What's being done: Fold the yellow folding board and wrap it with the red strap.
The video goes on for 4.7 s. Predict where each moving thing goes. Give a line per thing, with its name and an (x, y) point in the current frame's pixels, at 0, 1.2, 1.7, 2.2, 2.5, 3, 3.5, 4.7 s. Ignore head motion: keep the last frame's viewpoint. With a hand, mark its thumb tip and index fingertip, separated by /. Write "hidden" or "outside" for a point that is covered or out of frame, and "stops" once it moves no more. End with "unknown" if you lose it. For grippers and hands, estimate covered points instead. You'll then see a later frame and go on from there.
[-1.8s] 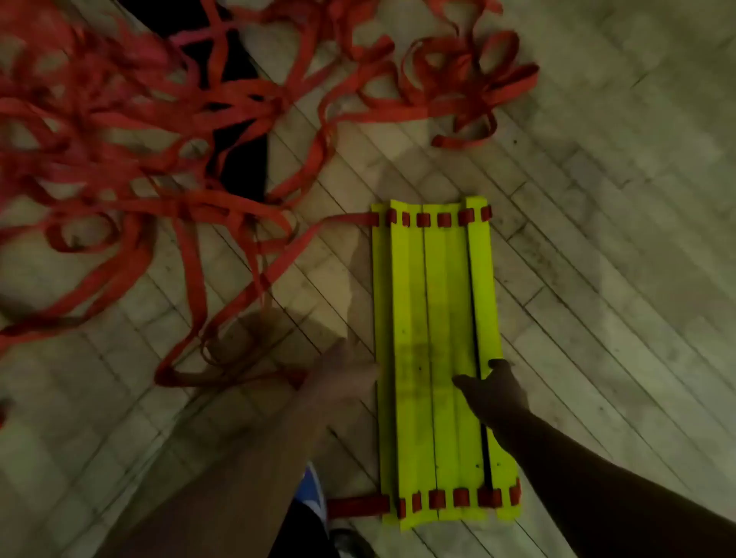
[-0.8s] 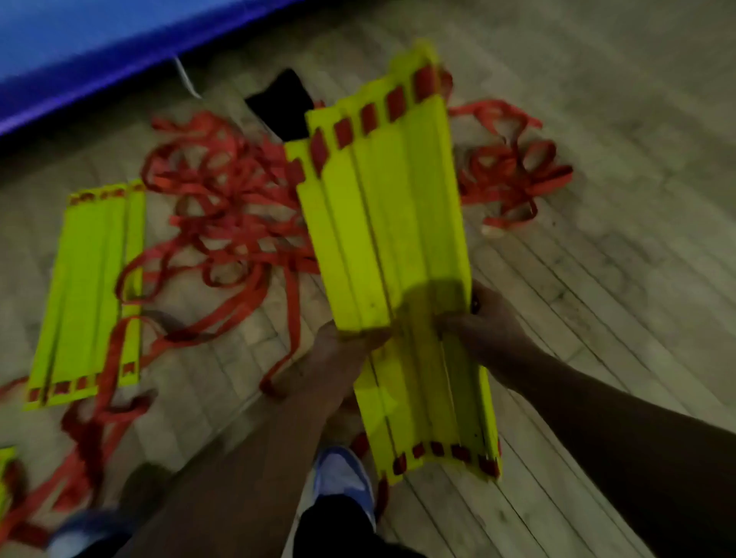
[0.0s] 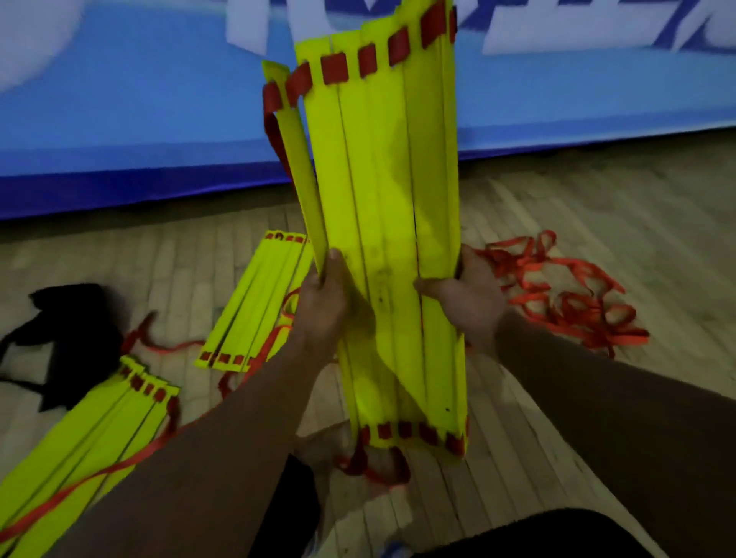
yellow slatted folding board: (385, 242) (371, 380) (363, 372) (366, 358) (352, 371) (353, 376) (339, 389) (354, 391)
left hand: (339, 242)/(351, 249) (363, 336)/(360, 336) (315, 304)/(325, 327) (366, 325)/(350, 328) (356, 323)/(345, 327) (341, 328)/(348, 330) (348, 334)/(355, 346) (349, 342)/(340, 343)
right hand: (413, 282)/(421, 250) (378, 362)/(371, 354) (374, 353)/(371, 339) (353, 360)/(351, 339) (355, 341)/(348, 336) (348, 349)/(336, 342) (344, 351)/(336, 341) (344, 369)/(350, 352)

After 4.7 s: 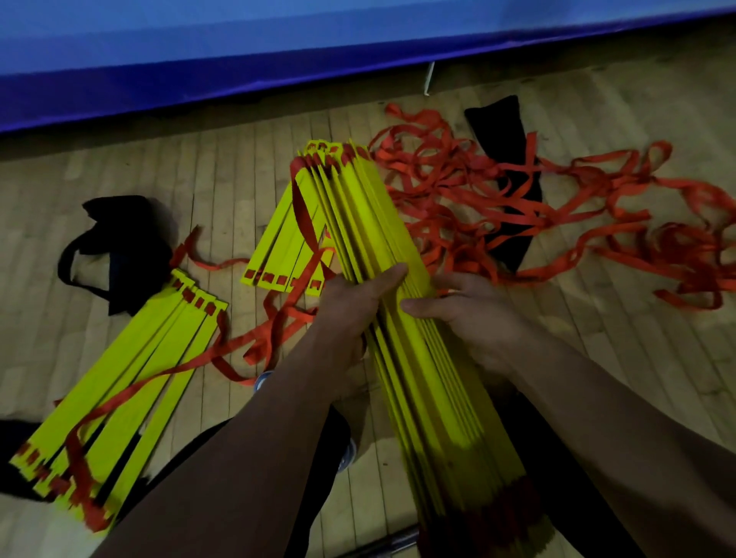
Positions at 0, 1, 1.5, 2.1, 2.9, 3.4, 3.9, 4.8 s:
yellow slatted folding board: (408, 328) (409, 360) (424, 297) (404, 269) (399, 277) (359, 252) (379, 258) hidden
red strap: (483, 213) (483, 213) (483, 213) (483, 213) (443, 302) (419, 281) (429, 236) (349, 315)
left hand: (405, 270)/(392, 271) (391, 283)/(406, 299) (415, 291)/(435, 302) (430, 296)/(411, 248) (419, 316)/(416, 252) (404, 261)/(387, 244) (430, 202)/(441, 213) unknown
right hand: (398, 303)/(405, 283) (386, 321)/(390, 283) (427, 260)/(413, 303) (385, 296)/(393, 254) (435, 281)/(405, 265) (415, 272)/(425, 298) (412, 291)/(408, 267) unknown

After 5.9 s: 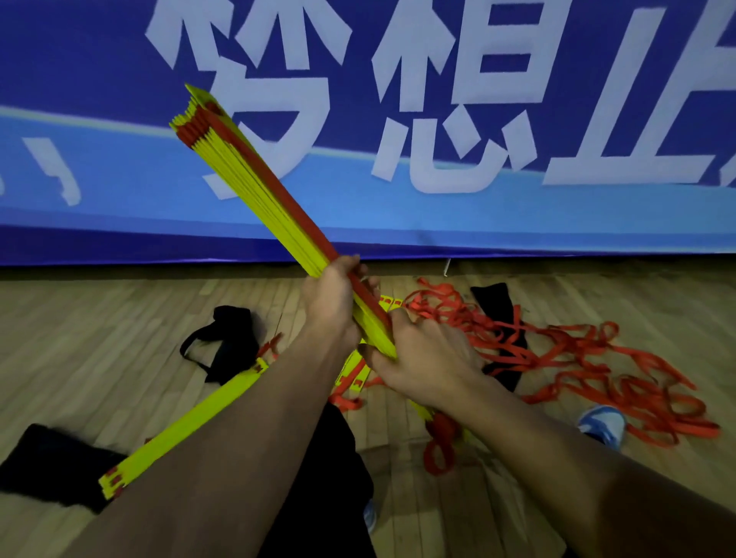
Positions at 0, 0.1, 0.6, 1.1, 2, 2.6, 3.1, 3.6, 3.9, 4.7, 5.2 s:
yellow slatted folding board: (316, 259) (313, 261) (308, 234) (288, 254) (316, 442) (335, 426) (341, 402) (298, 419) (294, 422) (382, 377) (318, 401)
red strap: (385, 322) (386, 323) (408, 328) (424, 338) (469, 395) (474, 385) (467, 366) (471, 391) (486, 399) (464, 374) (448, 370)
left hand: (363, 260)/(361, 264) (350, 254)/(348, 259) (361, 244)/(354, 252) (345, 243)/(342, 255) (411, 379)/(421, 376) (430, 391)/(425, 384) (430, 363)/(425, 357) (441, 351)/(412, 319) (440, 359)/(414, 325) (448, 393)/(429, 372) (429, 338)/(416, 314)
right hand: (363, 344)/(392, 321) (362, 364)/(396, 342) (382, 361)/(400, 320) (396, 340)/(399, 284) (426, 371)/(416, 320) (439, 347)/(445, 364) (458, 332)/(451, 361) (425, 309)/(442, 342) (469, 389)/(466, 397) (426, 300)/(437, 331) (419, 297)/(422, 333)

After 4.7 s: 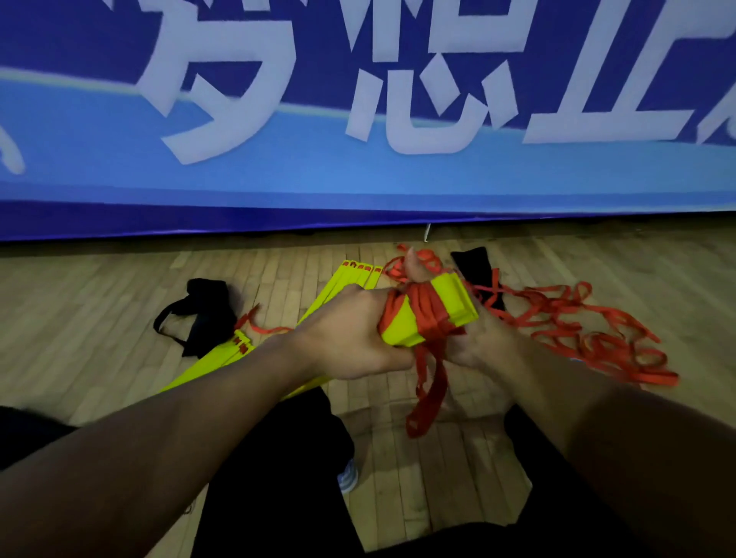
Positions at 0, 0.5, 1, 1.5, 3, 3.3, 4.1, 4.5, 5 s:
yellow slatted folding board: (345, 339) (282, 367) (328, 341) (342, 350) (333, 370) (331, 382) (321, 371) (315, 376) (357, 337)
red strap: (431, 334) (416, 331) (419, 311) (430, 315) (439, 295) (440, 296) (421, 272) (423, 273) (437, 277)
left hand: (413, 352)/(394, 332) (397, 299)/(385, 275) (398, 332)/(394, 335) (418, 334)/(387, 290) (423, 294)/(393, 315) (404, 328)/(400, 310) (401, 263)/(388, 286) (386, 322)/(391, 290) (411, 317)/(404, 257)
right hand: (389, 257)/(402, 290) (384, 255)/(389, 294) (397, 265)/(388, 303) (403, 270)/(409, 291) (411, 247)/(415, 290) (412, 261)/(419, 284) (386, 273)/(430, 297) (411, 262)/(428, 301) (408, 245)/(412, 278)

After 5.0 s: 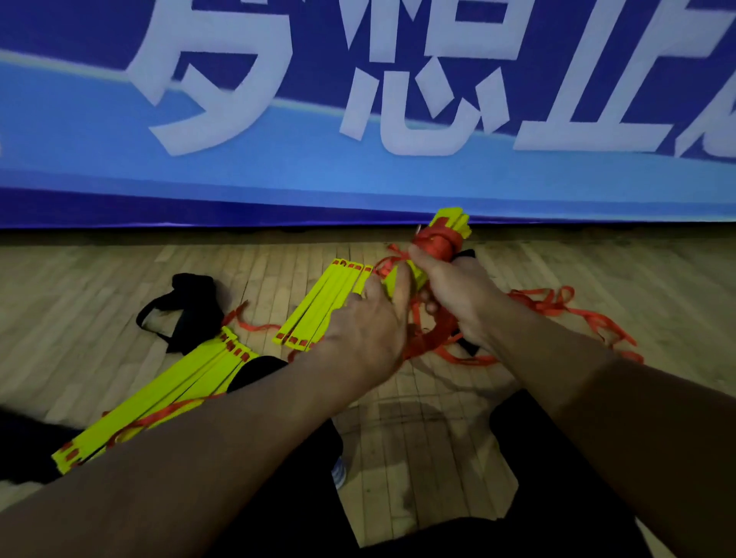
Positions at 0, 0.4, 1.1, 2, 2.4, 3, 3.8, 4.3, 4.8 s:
yellow slatted folding board: (357, 334) (324, 357) (340, 357) (316, 371) (334, 359) (352, 352) (361, 337) (351, 348) (341, 346)
red strap: (437, 276) (434, 271) (443, 267) (433, 274) (442, 263) (456, 273) (466, 254) (462, 248) (454, 253)
left hand: (410, 315)/(404, 255) (413, 300)/(408, 298) (424, 296)/(424, 322) (396, 302)/(394, 275) (418, 289)/(411, 282) (428, 313)/(409, 277) (421, 280)/(432, 318) (430, 283)/(417, 299) (418, 277)/(418, 294)
right hand: (409, 243)/(412, 276) (405, 245)/(413, 289) (418, 258)/(399, 286) (397, 242)/(402, 288) (406, 251)/(398, 285) (403, 264)/(410, 301) (416, 253)/(409, 280) (409, 240)/(405, 265) (411, 288)/(405, 308)

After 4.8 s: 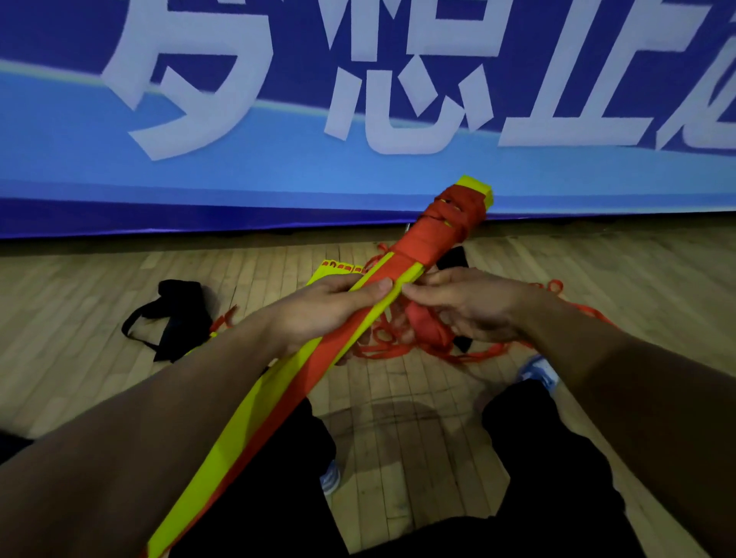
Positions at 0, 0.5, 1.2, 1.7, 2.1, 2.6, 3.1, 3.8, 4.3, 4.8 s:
yellow slatted folding board: (322, 351) (330, 308) (319, 316) (310, 334) (305, 349) (312, 329) (307, 327) (298, 324) (320, 364) (328, 359)
red strap: (435, 253) (445, 207) (424, 211) (412, 253) (403, 279) (412, 230) (408, 245) (404, 230) (412, 259) (420, 253)
left hand: (398, 279)/(399, 295) (396, 251)/(402, 209) (375, 256)/(396, 236) (372, 289)/(369, 297) (379, 283)/(367, 280) (381, 270)/(387, 248) (369, 268)/(381, 255) (371, 261)/(375, 246) (397, 331)/(362, 276) (384, 312)/(375, 312)
right hand: (392, 290)/(388, 309) (465, 201)/(456, 190) (369, 268)/(357, 250) (380, 286)/(367, 293) (389, 301)/(389, 320) (384, 279)/(369, 265) (397, 325)/(395, 329) (368, 268)/(361, 276) (362, 251)/(371, 284) (387, 259)/(389, 282)

